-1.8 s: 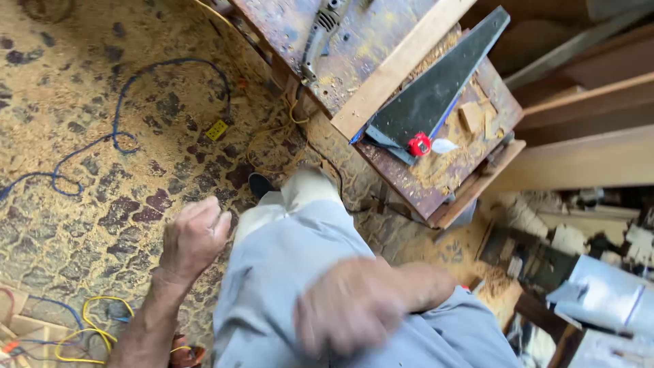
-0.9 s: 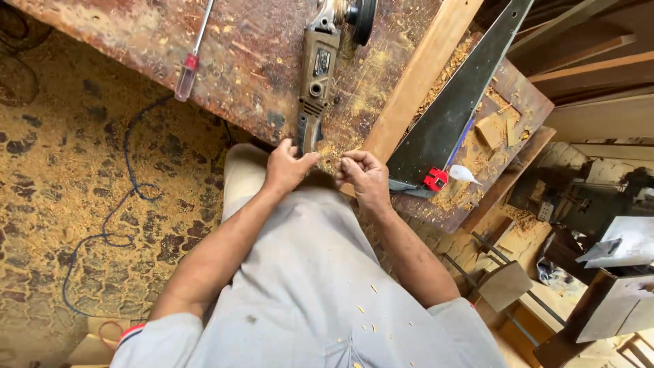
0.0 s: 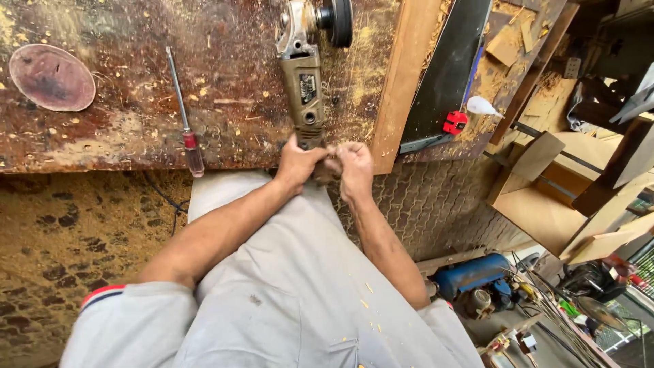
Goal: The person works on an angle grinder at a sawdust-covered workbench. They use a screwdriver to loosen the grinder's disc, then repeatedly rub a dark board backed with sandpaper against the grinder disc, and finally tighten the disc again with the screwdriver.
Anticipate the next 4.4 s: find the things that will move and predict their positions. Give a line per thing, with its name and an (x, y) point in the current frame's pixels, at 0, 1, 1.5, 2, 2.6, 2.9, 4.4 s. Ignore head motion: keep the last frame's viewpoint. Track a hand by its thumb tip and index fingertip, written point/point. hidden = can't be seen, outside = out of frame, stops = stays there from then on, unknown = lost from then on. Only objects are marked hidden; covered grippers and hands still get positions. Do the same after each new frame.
angle grinder: (305, 87) (280, 94) (279, 87) (276, 86) (276, 86) (282, 85) (307, 139)
left hand: (326, 148)/(314, 133) (264, 141)/(259, 129) (260, 130)/(256, 128) (258, 134)/(253, 129) (259, 140)/(258, 128) (264, 143)/(260, 125) (266, 176)/(262, 154)
right hand: (341, 146)/(344, 146) (315, 78)/(332, 22) (317, 66)/(332, 20) (317, 56)/(337, 31) (318, 87)/(346, 26) (327, 70)/(359, 29) (400, 117)/(393, 86)

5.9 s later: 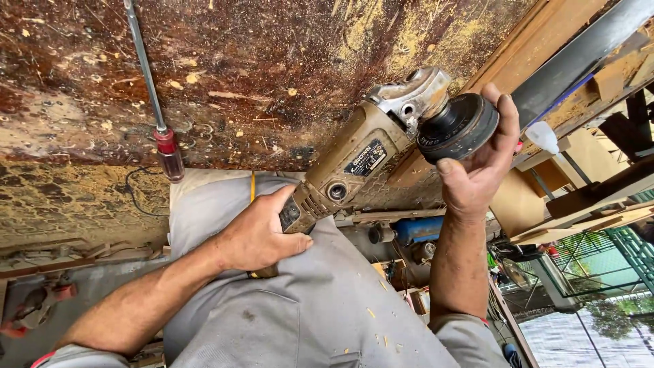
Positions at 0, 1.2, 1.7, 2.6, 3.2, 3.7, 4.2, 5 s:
angle grinder: (358, 156) (337, 150) (337, 150) (337, 150) (337, 150) (337, 150) (347, 141) (373, 143)
small carbon brush with spring: hidden hidden hidden (359, 266) (341, 266) (329, 253) (300, 194) (369, 199)
left hand: (309, 244)/(312, 194) (273, 210)/(264, 196) (350, 266)/(348, 239) (353, 275)/(356, 267) (334, 261)/(323, 260) (321, 249)/(321, 240) (295, 196)/(295, 194) (364, 200)/(361, 201)
right hand: (444, 164)/(502, 103) (404, 138)/(412, 132) (394, 188)/(397, 190) (357, 264)/(369, 257) (343, 273)/(353, 264) (327, 259)/(335, 253) (300, 205)/(342, 174) (339, 216)/(343, 196)

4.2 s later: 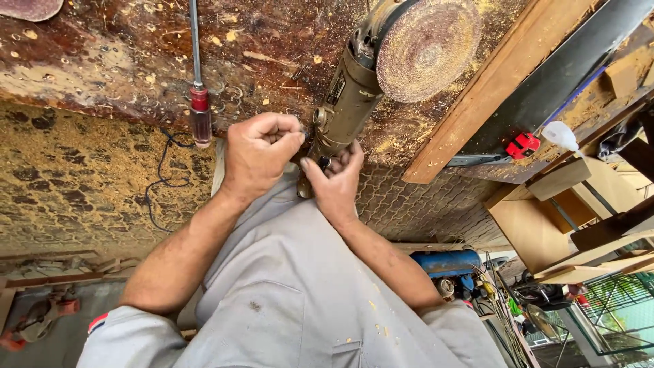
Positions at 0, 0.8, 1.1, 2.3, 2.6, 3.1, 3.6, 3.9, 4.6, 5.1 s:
angle grinder: (350, 97) (376, 98) (372, 97) (369, 104) stops
red-handled screwdriver: (200, 98) (200, 98) (200, 98) (200, 98) (200, 98) (200, 98) (200, 98) (200, 98) (216, 167) (266, 206)
small carbon brush with spring: (305, 133) (373, 135) hidden hidden hidden hidden hidden hidden hidden hidden
left hand: (300, 134)/(299, 132) (368, 136)/(365, 137) (375, 128)/(371, 131) (337, 129)/(334, 134) (311, 135)/(308, 142) (339, 139)/(336, 127) (343, 137)/(335, 131) (304, 135)/(286, 134) (215, 191)/(203, 204) (308, 183)/(315, 163)
right hand: (306, 162)/(347, 134) (345, 173)/(349, 155) (347, 170)/(355, 150) (345, 167)/(349, 153) (355, 159)/(370, 139) (361, 133)/(369, 134) (360, 138)/(369, 136) stops

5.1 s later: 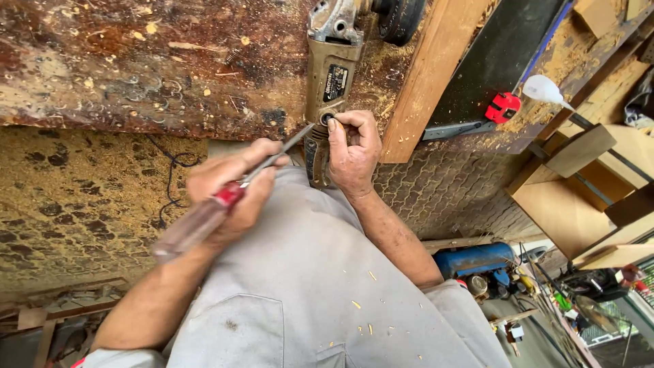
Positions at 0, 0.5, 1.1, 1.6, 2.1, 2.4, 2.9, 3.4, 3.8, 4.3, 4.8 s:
red-handled screwdriver: (231, 194) (291, 181) (304, 193) (300, 206) (307, 194) (294, 189) (296, 187) (295, 191) (315, 209) (299, 201) (310, 209)
left hand: (268, 165)/(273, 144) (315, 154)/(304, 156) (322, 158)/(308, 161) (319, 165)/(298, 180) (323, 159)/(305, 169) (315, 154)/(303, 161) (315, 151)/(301, 158) (315, 153)/(302, 160) (330, 168)/(316, 172) (319, 159)/(298, 173) (325, 168)/(304, 173)

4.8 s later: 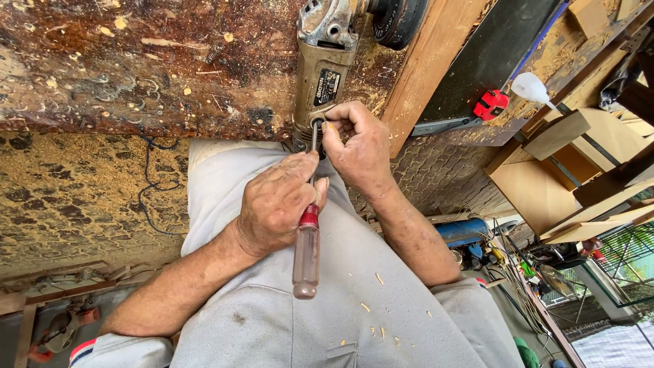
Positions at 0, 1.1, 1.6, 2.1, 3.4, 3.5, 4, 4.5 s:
angle grinder: (323, 85) (320, 78) (324, 78) (322, 77) (310, 84) (311, 83) (318, 74) (318, 74)
red-handled screwdriver: (309, 216) (282, 222) (272, 230) (283, 211) (291, 214) (287, 218) (92, 83) (115, 33)
left hand: (329, 185)/(308, 190) (303, 189)/(283, 206) (284, 202)/(262, 219) (288, 193)/(264, 204) (313, 185)/(294, 197) (313, 185)/(295, 198) (114, 97)/(113, 117) (134, 99)/(123, 117)
right hand: (327, 124)/(330, 118) (319, 125)/(320, 120) (319, 131)/(316, 122) (316, 132)/(312, 125) (315, 133)/(322, 124) (317, 131)/(324, 123) (270, 154)/(269, 144) (208, 66)/(214, 60)

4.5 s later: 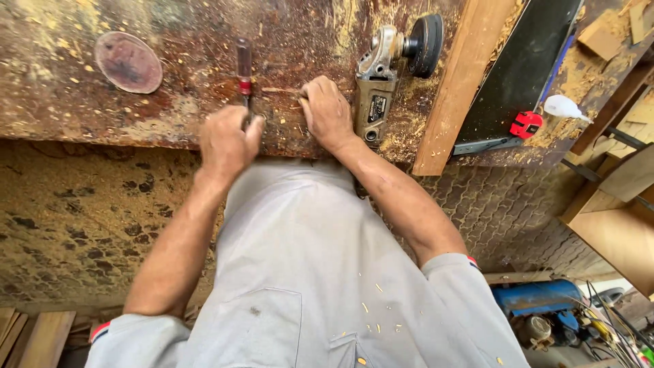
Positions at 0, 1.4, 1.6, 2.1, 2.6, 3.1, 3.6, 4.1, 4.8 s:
red-handled screwdriver: (245, 87) (245, 69) stops
small carbon brush with spring: hidden (395, 212) (394, 213) (397, 220) (402, 234) (408, 242) (413, 228) (420, 236) (429, 243)
left hand: (255, 120)/(247, 132) (397, 224)/(402, 216) (396, 219)/(407, 214) (404, 236)/(414, 227) (413, 249)/(408, 251) (422, 258)/(417, 259) (421, 247)/(433, 228) (436, 244)/(438, 243) (444, 255)/(446, 255)
right hand: (302, 99)/(306, 94) (407, 223)/(420, 218) (410, 226)/(416, 219) (407, 232)/(417, 225) (410, 246)/(416, 238) (416, 250)/(420, 246) (419, 237)/(427, 232) (429, 242)/(436, 236) (440, 248)/(444, 245)

